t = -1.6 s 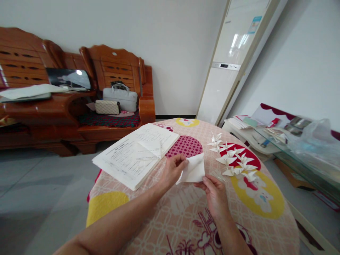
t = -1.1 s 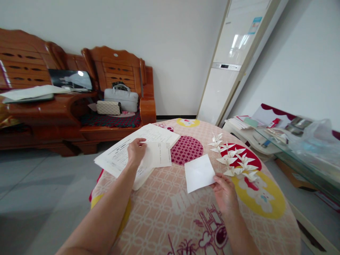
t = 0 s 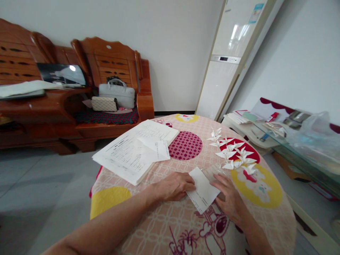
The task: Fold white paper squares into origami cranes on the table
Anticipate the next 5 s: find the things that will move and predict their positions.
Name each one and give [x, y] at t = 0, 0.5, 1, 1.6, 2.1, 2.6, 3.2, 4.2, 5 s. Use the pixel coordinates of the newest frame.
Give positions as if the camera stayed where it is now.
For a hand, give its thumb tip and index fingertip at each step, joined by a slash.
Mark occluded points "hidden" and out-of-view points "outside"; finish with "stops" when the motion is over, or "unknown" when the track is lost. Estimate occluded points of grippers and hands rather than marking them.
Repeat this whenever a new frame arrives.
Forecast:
white paper square with printed back: [202, 190] [200, 191] [198, 184] [197, 184] [197, 184] [199, 185] [203, 188] [201, 184] [194, 182]
left hand: [188, 193]/[193, 196] [184, 191]/[188, 196] [188, 179]/[186, 183] [186, 178]/[189, 174] [186, 177]/[188, 174] [190, 178]/[198, 178] [197, 189]/[203, 183] [198, 191]/[203, 183] [174, 181]/[190, 178]
right hand: [218, 195]/[210, 184] [214, 207]/[202, 203] [205, 189]/[207, 195] [206, 187]/[204, 183] [206, 186]/[204, 183] [206, 186]/[204, 183] [215, 193]/[212, 187] [203, 192]/[200, 187] [201, 192]/[199, 181]

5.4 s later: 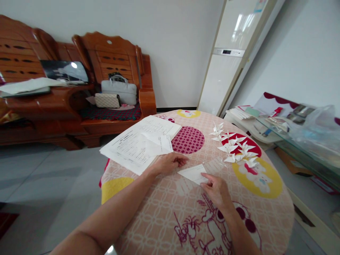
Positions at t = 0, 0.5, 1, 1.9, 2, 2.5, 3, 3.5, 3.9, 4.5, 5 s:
white paper square with printed back: [194, 174] [194, 173] [196, 173] [200, 173] [199, 173] [198, 173] [199, 185] [202, 184] [204, 183] [201, 178] [201, 178]
left hand: [178, 165]/[190, 161] [184, 165]/[189, 160] [179, 166]/[185, 162] [193, 167]/[186, 174] [192, 163]/[186, 174] [189, 164]/[196, 159] [191, 177]/[207, 177] [191, 183]/[199, 182] [194, 188]/[196, 192] [190, 174]/[187, 178] [190, 173]/[186, 174]
right hand: [203, 183]/[201, 173] [203, 183]/[202, 172] [201, 190]/[188, 175] [206, 178]/[210, 164] [207, 177]/[209, 165] [209, 180]/[207, 180] [211, 182]/[210, 182] [218, 187]/[209, 177] [215, 193]/[207, 193] [212, 181]/[215, 190] [212, 179]/[214, 186]

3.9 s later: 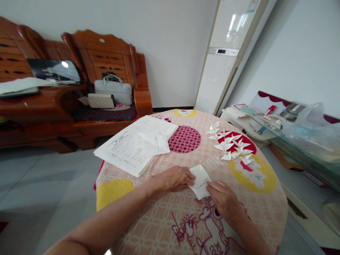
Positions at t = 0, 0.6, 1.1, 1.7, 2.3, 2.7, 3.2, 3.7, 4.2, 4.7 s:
left hand: [191, 187]/[194, 191] [187, 173]/[184, 177] [187, 172]/[183, 174] [188, 172]/[183, 173] [193, 179]/[202, 178] [194, 182]/[204, 182] [196, 184]/[205, 184] [196, 185]/[204, 186] [196, 186]/[204, 187] [183, 186]/[191, 186]
right hand: [212, 191]/[204, 192] [209, 180]/[212, 188] [209, 177]/[211, 184] [209, 177]/[210, 183] [209, 177]/[210, 182] [217, 187]/[214, 186] [213, 182]/[210, 184] [212, 188]/[210, 190] [211, 183]/[206, 181] [207, 183]/[203, 176]

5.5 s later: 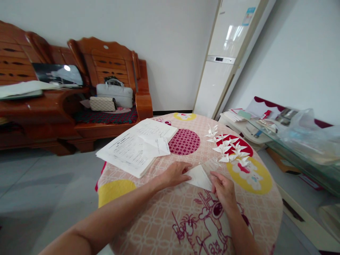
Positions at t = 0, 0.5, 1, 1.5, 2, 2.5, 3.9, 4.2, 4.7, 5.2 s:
white paper square with printed back: [199, 177] [199, 166] [200, 174] [203, 179] [203, 178] [201, 177] [201, 187] [199, 185] stops
left hand: [188, 177]/[193, 169] [194, 169]/[194, 167] [196, 171]/[198, 166] [196, 191]/[204, 172] [193, 186]/[204, 180] unknown
right hand: [212, 175]/[210, 172] [220, 175]/[216, 172] [212, 179]/[213, 166] [208, 179]/[207, 174] [212, 178]/[210, 175] [210, 194]/[204, 188] [214, 188]/[218, 197] [211, 185]/[213, 192] stops

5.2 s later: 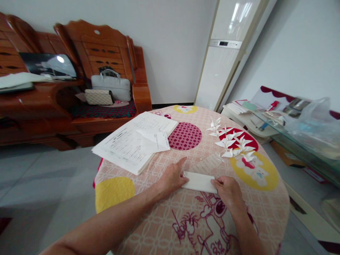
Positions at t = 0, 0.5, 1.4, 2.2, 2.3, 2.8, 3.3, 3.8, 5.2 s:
white paper square with printed back: [199, 182] [199, 182] [201, 182] [202, 179] [202, 182] [203, 183] [200, 182] [199, 182] [196, 189]
left hand: [184, 179]/[186, 157] [184, 179]/[186, 157] [186, 181]/[200, 169] [193, 192]/[204, 193] [192, 193]/[203, 194] [191, 192]/[202, 195] [189, 194]/[196, 194] [175, 178]/[183, 177] [183, 189]/[196, 189]
right hand: [214, 180]/[215, 187] [214, 179]/[215, 187] [213, 179]/[214, 184] [207, 186]/[204, 189] [207, 187]/[205, 190] [220, 193]/[218, 196] [208, 188]/[207, 187] [212, 179]/[210, 182] [216, 189]/[208, 189]

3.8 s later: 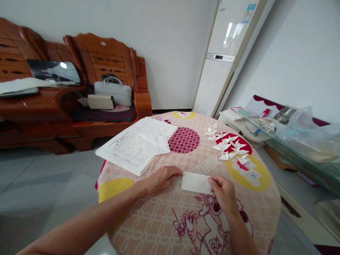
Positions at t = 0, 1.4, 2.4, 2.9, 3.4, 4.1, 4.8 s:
left hand: [175, 179]/[183, 177] [182, 189]/[194, 189] [181, 176]/[184, 167] [180, 176]/[183, 159] [181, 176]/[182, 158] [181, 176]/[182, 158] [186, 180]/[196, 179]
right hand: [209, 180]/[208, 183] [213, 188]/[206, 188] [205, 181]/[206, 189] stops

